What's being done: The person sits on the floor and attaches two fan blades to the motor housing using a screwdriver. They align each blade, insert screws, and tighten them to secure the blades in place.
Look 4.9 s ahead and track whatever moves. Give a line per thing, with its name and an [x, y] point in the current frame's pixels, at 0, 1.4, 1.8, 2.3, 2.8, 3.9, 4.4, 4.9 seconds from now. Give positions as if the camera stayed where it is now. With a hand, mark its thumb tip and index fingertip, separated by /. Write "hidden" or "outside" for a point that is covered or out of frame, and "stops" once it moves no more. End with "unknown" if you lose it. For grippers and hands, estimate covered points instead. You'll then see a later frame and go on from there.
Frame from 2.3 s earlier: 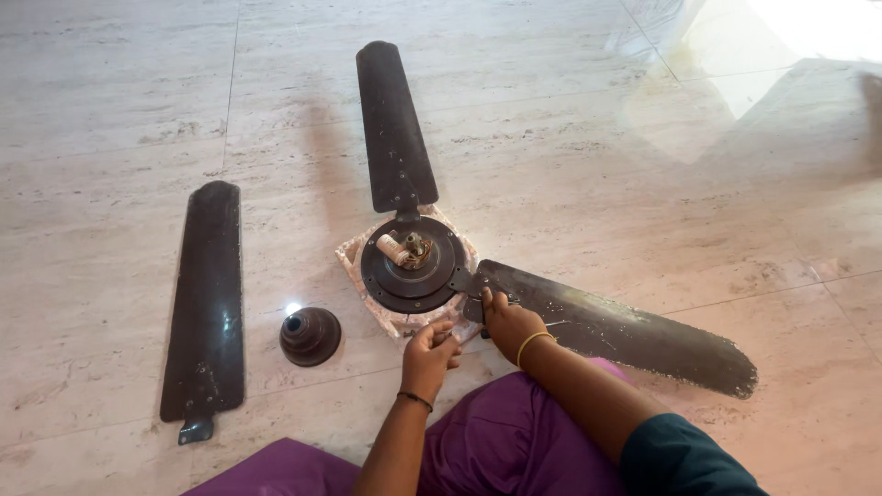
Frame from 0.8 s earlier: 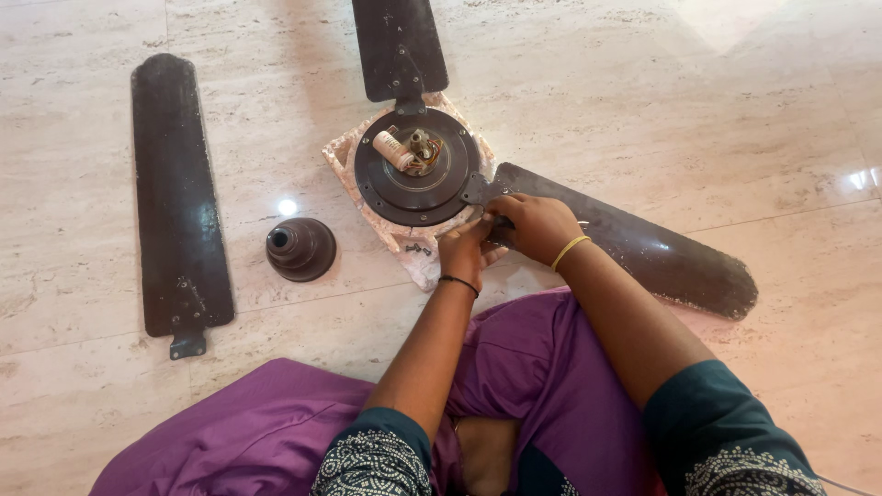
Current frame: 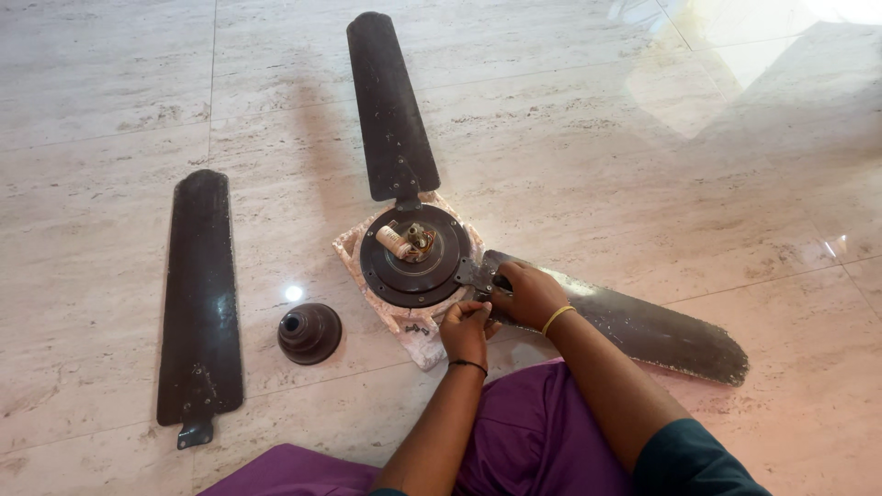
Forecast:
dark brown fan blade: [613, 321] [618, 328] [642, 324] [641, 336] [639, 333] [633, 331] stops
black-handled screwdriver: [503, 282] [501, 259] [488, 264] [484, 262] [483, 261] [481, 256] [486, 264] [491, 263]
left hand: [488, 305]/[479, 306] [486, 304]/[498, 310] stops
right hand: [492, 291]/[503, 277] [494, 264]/[490, 254] [482, 268]/[482, 262] [480, 268]/[479, 263] [481, 267]/[480, 265] [470, 268]/[482, 260] [478, 272]/[478, 264] [485, 273]/[482, 263]

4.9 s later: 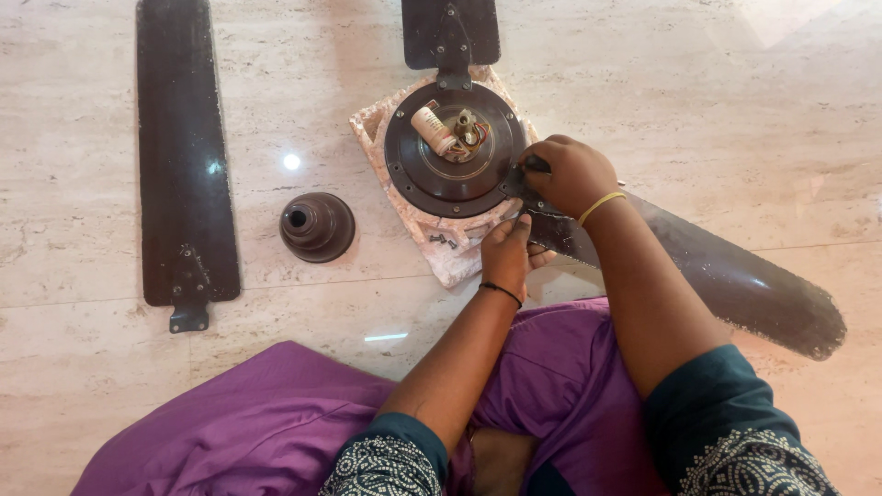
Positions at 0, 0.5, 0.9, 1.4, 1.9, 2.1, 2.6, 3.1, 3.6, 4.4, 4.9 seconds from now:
dark brown fan blade: [682, 263] [679, 263] [682, 264] [678, 263] [642, 231] [660, 247] [701, 160] [638, 117] [640, 93] [665, 100] [750, 246]
black-handled screwdriver: [537, 164] [531, 164] [529, 166] [544, 167] [636, 244] [632, 283] [566, 279] [516, 208] [504, 221] [585, 218] [633, 216]
small metal screw: hidden hidden hidden hidden hidden hidden hidden hidden hidden [559, 225] [608, 178]
left hand: [527, 216]/[535, 224] [527, 216]/[537, 223] [528, 217]/[539, 223] [528, 216]/[539, 221] [532, 213]/[538, 220] [540, 214]/[550, 222] [492, 173]/[511, 174] [386, 163]/[415, 150] [390, 163]/[417, 150] [419, 166]/[447, 157] [556, 213]/[567, 219]
right hand: [528, 176]/[527, 163] [524, 178]/[524, 163] [524, 179]/[524, 163] [535, 182]/[528, 165] [613, 247]/[614, 234] [616, 288]/[614, 278] [557, 293]/[555, 281] [516, 210]/[525, 216] [507, 222]/[516, 227] [561, 230]/[572, 226] [613, 186]/[624, 169]

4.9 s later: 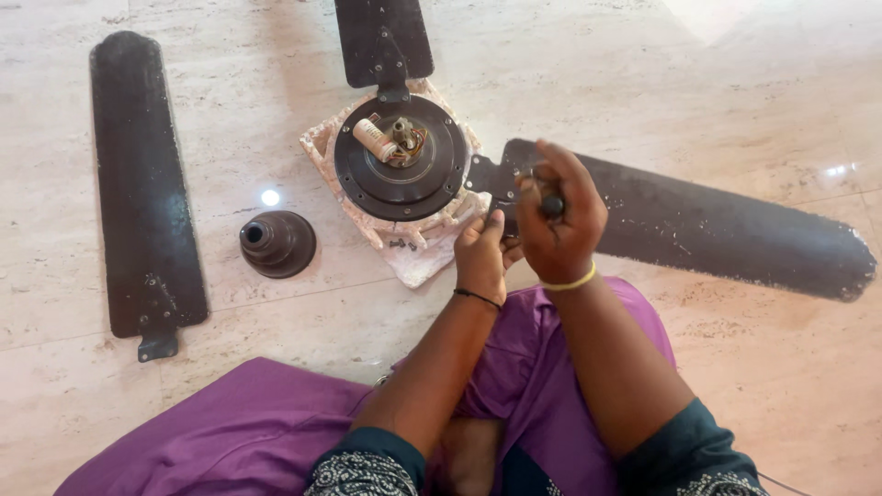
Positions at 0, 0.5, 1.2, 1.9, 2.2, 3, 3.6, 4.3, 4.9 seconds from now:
dark brown fan blade: [675, 223] [665, 219] [636, 231] [639, 231] [635, 232] [650, 235] [645, 237] [654, 228] [650, 242]
black-handled screwdriver: [551, 207] [545, 115] [493, 142] [470, 163] [467, 162] [465, 158] [466, 160] [463, 150] [459, 172]
small metal screw: [525, 174] [519, 94] [470, 137] hidden hidden hidden hidden hidden hidden
left hand: [498, 211]/[510, 215] [481, 211]/[489, 209] [474, 213]/[482, 218] [475, 213]/[482, 218] [475, 213]/[484, 217] [475, 212]/[483, 215] [473, 211]/[482, 213] [471, 209]/[477, 204] [469, 222]/[473, 217]
right hand: [531, 180]/[536, 164] [511, 97]/[525, 90] [473, 149]/[474, 136] [467, 173]/[456, 158] [464, 170]/[455, 158] [454, 165]/[465, 164] [460, 173]/[468, 164] [454, 160]/[466, 156] [457, 181]/[459, 168]

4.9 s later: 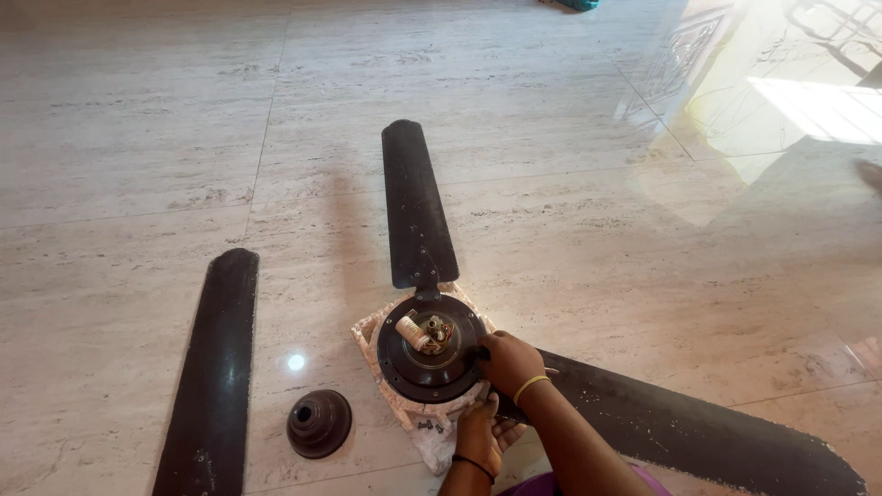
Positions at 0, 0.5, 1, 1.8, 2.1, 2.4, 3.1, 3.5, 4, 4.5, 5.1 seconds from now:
dark brown fan blade: [675, 428] [674, 428] [674, 424] [675, 423] [673, 423] [675, 423] [673, 422] [673, 423] [674, 421] [655, 415] [661, 398]
black-handled screwdriver: [482, 353] [486, 352] [483, 351] [484, 351] [484, 352] [484, 351] [483, 351] [482, 352] [482, 354] [472, 362] [447, 406]
left hand: [493, 398]/[498, 393] [494, 392]/[501, 394] [494, 392]/[502, 390] [495, 394]/[502, 390] [495, 394]/[503, 393] [495, 395]/[503, 392] [496, 393]/[504, 391] [495, 392]/[502, 392] [495, 396]/[502, 393] [494, 390]/[502, 381] [507, 383]/[520, 383]
right hand: [480, 361]/[483, 349] [480, 358]/[490, 353] [480, 360]/[484, 347] [480, 360]/[490, 353] [480, 360]/[489, 352] [478, 361]/[489, 351] [480, 360]/[489, 348] [479, 361]/[490, 351] [477, 362]/[487, 350] [462, 372]/[474, 363] [448, 410]/[454, 413]

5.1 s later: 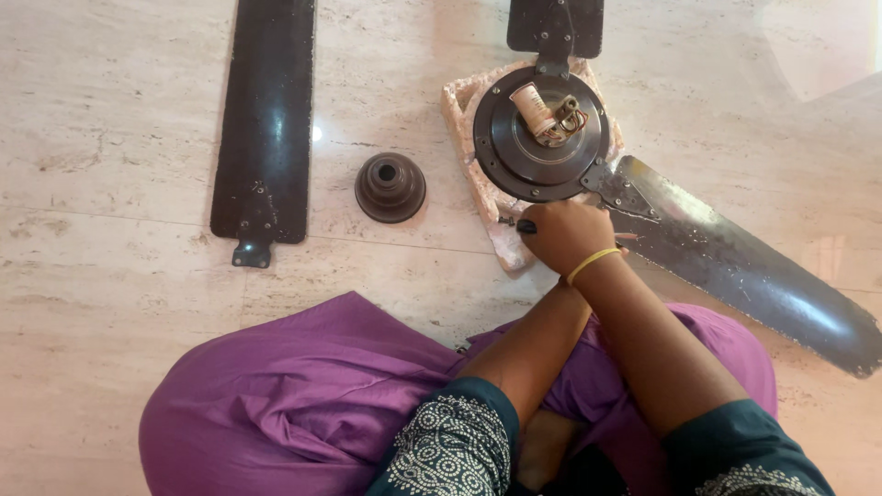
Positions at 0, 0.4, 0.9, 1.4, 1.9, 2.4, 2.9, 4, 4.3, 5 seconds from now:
dark brown fan blade: [730, 265] [721, 264] [721, 264] [721, 264] [719, 275] [721, 284] [722, 296] [719, 286] [719, 287] [715, 299]
black-handled screwdriver: [529, 226] [497, 244] [486, 240] [594, 228] [640, 168] [611, 177] [600, 183] [587, 182] [588, 182] [576, 198]
left hand: [584, 218]/[593, 221] [588, 218]/[600, 228] [581, 254]/[575, 260] [595, 279]/[588, 279] [590, 235]/[591, 247] [589, 235]/[594, 247] [589, 237]/[595, 249] [591, 236]/[600, 247] [590, 237]/[599, 246] [585, 251]/[584, 264]
right hand: [531, 231]/[535, 235] [514, 248]/[517, 246] [502, 241]/[505, 241] [585, 242]/[595, 223] [618, 173]/[623, 176] [597, 193]/[595, 179] [590, 193]/[596, 189] [578, 190]/[583, 178] [578, 187]/[588, 183] [568, 205]/[577, 200]

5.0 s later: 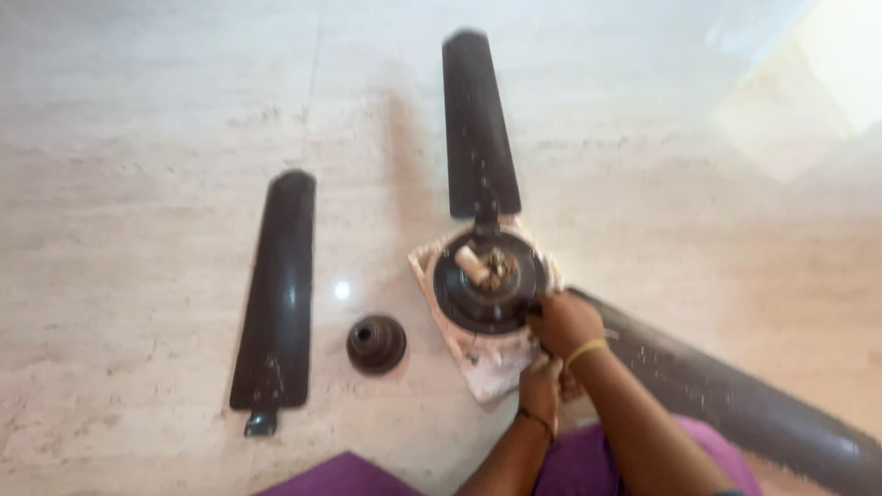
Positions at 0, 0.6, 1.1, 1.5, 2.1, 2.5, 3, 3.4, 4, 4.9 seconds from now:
dark brown fan blade: [717, 391] [658, 354] [698, 379] [685, 369] [665, 357] [667, 358] stops
left hand: [561, 355]/[563, 368] [556, 365]/[566, 349] [557, 356]/[567, 353] [554, 355]/[565, 355] [554, 359]/[563, 349] [553, 362]/[563, 352] [559, 361]/[568, 350] stops

